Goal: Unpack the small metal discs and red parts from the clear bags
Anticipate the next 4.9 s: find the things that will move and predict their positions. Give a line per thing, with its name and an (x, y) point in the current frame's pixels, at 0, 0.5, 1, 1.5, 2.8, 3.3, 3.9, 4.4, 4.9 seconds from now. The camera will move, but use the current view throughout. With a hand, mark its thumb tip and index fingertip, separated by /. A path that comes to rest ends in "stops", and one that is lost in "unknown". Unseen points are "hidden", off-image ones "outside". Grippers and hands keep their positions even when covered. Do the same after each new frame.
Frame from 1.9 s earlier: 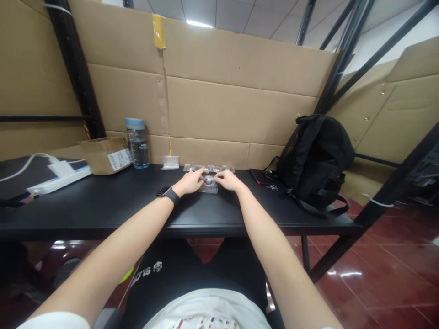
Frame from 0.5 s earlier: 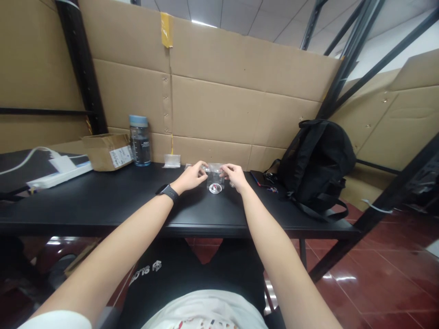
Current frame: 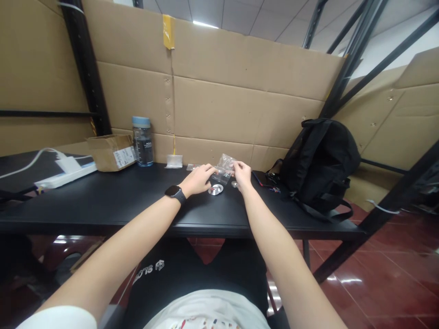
clear plastic bag: (224, 168) (219, 169) (217, 167) (217, 167) (178, 158) (174, 162) (174, 162) (177, 163) (177, 162)
left hand: (208, 181)/(218, 175) (212, 180)/(222, 174) (212, 175)/(216, 176) (209, 174)/(212, 176) (174, 158)/(178, 152) (178, 173)/(176, 167) (178, 173)/(171, 166) (186, 174)/(182, 166) (186, 170)/(183, 169)
right hand: (233, 161)/(230, 164) (227, 161)/(226, 165) (219, 169)/(219, 167) (220, 169)/(221, 168) (217, 170)/(215, 175) (216, 179)/(216, 179) (214, 195)/(212, 185) stops

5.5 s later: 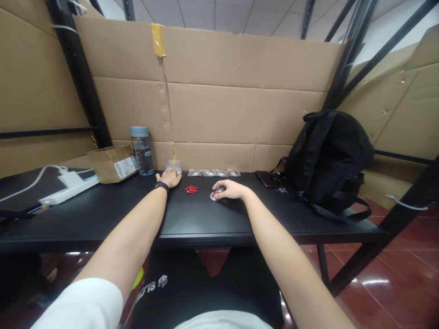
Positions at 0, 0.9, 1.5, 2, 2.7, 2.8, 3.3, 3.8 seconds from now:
small metal disc: (217, 193) (219, 193) (217, 194) (217, 189) (230, 175) (233, 176) (238, 187) (235, 188)
small red part: hidden hidden hidden hidden (221, 193) (221, 193) (213, 189) (195, 182)
left hand: (182, 174)/(178, 175) (185, 174)/(183, 173) (180, 174)/(177, 173) (196, 174)/(197, 175) (209, 186)/(218, 184) (213, 188)/(220, 188) (211, 189)/(214, 187) (193, 183)/(194, 181)
right hand: (215, 200)/(212, 191) (218, 201)/(214, 191) (217, 202)/(214, 192) (215, 197)/(213, 185) (224, 180)/(227, 176) (229, 182)/(230, 177) (237, 190)/(237, 184) (229, 186)/(229, 182)

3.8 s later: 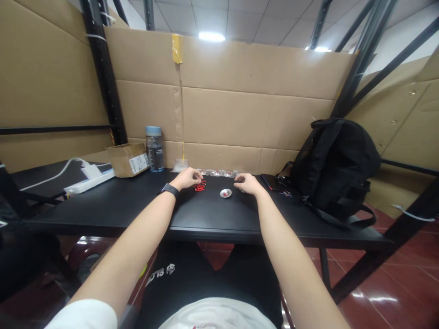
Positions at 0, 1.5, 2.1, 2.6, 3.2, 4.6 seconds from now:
small metal disc: (226, 193) (224, 185) (228, 183) (228, 182) (227, 182) (244, 187)
small red part: (227, 194) (223, 184) hidden hidden (224, 182) (202, 180)
left hand: (201, 182)/(202, 180) (223, 187)/(222, 187) (222, 182)/(223, 183) (222, 182)/(223, 182) (221, 182)/(221, 183) (203, 181)/(201, 181)
right hand: (235, 186)/(235, 183) (222, 186)/(221, 183) (223, 194)/(219, 181) (221, 192)/(220, 182) (221, 191)/(221, 181) (239, 185)/(245, 179)

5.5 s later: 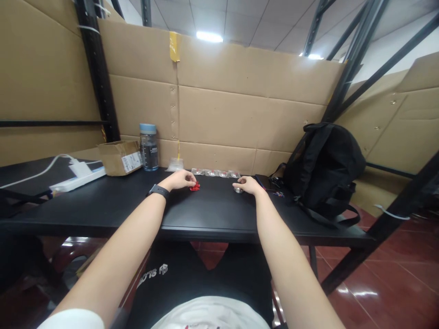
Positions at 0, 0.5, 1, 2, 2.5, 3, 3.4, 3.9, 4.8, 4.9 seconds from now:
clear plastic bag: (234, 174) (234, 174) (239, 179) (218, 189) (221, 188) (220, 184) (221, 174) (221, 170) (217, 176) (216, 178)
left hand: (197, 186)/(196, 185) (198, 181)/(196, 182) (199, 183)/(197, 183) (213, 194)/(214, 184) (215, 187)/(214, 187) (213, 182)/(213, 184) (214, 178)/(213, 179) (213, 176)/(208, 167) (213, 182)/(215, 168) (212, 180)/(213, 165)
right hand: (233, 186)/(237, 183) (232, 177)/(234, 177) (239, 181)/(239, 179) (220, 180)/(217, 177) (223, 174)/(221, 169) (226, 173)/(226, 169) (227, 174)/(228, 165) (224, 176)/(227, 177) (223, 180)/(224, 174) (222, 181)/(221, 171)

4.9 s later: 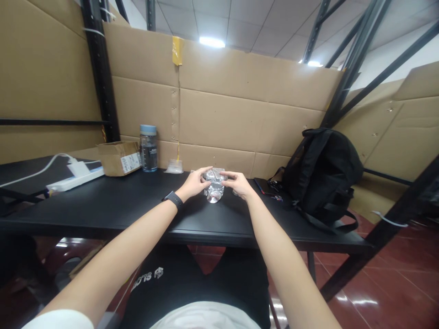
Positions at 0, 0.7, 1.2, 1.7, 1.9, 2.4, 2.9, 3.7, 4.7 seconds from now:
clear plastic bag: (215, 180) (215, 177) (196, 164) (175, 167) stops
small metal disc: (214, 196) (214, 196) (214, 196) (214, 196) (214, 196) (213, 196) (215, 193) (213, 176) (215, 176)
small red part: hidden (215, 196) (215, 196) (215, 196) (215, 196) (214, 196) (212, 188) (210, 176) (205, 178)
left hand: (210, 183)/(212, 168) (211, 183)/(219, 181) (193, 170)/(198, 169) (171, 175)/(176, 171) (174, 178)/(177, 172) (173, 177)/(174, 170) (182, 174)/(185, 171) (213, 179)/(213, 178) (205, 179)/(204, 179)
right hand: (221, 184)/(220, 174) (221, 177)/(218, 171) (221, 178)/(218, 173) (220, 182)/(218, 178) (219, 184)/(217, 179) (213, 203)/(209, 195) (214, 199)/(212, 193) (213, 181)/(214, 174) (217, 183)/(217, 176)

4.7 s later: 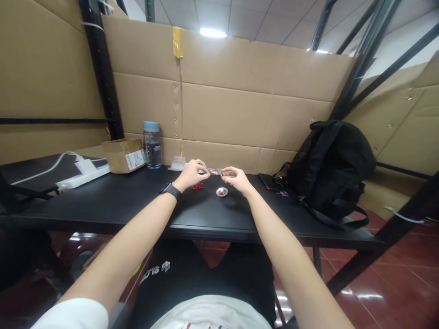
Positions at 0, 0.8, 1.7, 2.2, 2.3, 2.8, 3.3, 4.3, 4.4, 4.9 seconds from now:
small metal disc: (219, 172) (241, 188) hidden hidden hidden (241, 189) hidden hidden hidden hidden
small metal disc: (222, 192) (222, 192) (219, 192) (219, 189) (220, 189) (230, 181) (241, 186) hidden hidden hidden
small red part: (209, 174) (197, 184) hidden hidden hidden hidden hidden hidden hidden hidden
small red part: (224, 193) (224, 193) (219, 191) (217, 188) (218, 190) (204, 182) (198, 183) hidden hidden hidden
left hand: (209, 175)/(208, 175) (196, 186)/(195, 182) (203, 184)/(201, 180) (216, 189)/(216, 189) (215, 188)/(215, 188) (203, 180)/(201, 180) (197, 183)/(196, 184) (201, 181)/(200, 182) stops
right hand: (222, 179)/(221, 172) (241, 191)/(241, 187) (224, 195)/(220, 192) (218, 189)/(216, 187) (219, 189)/(217, 188) (233, 178)/(233, 181) (245, 182)/(244, 183) (225, 180)/(228, 179) stops

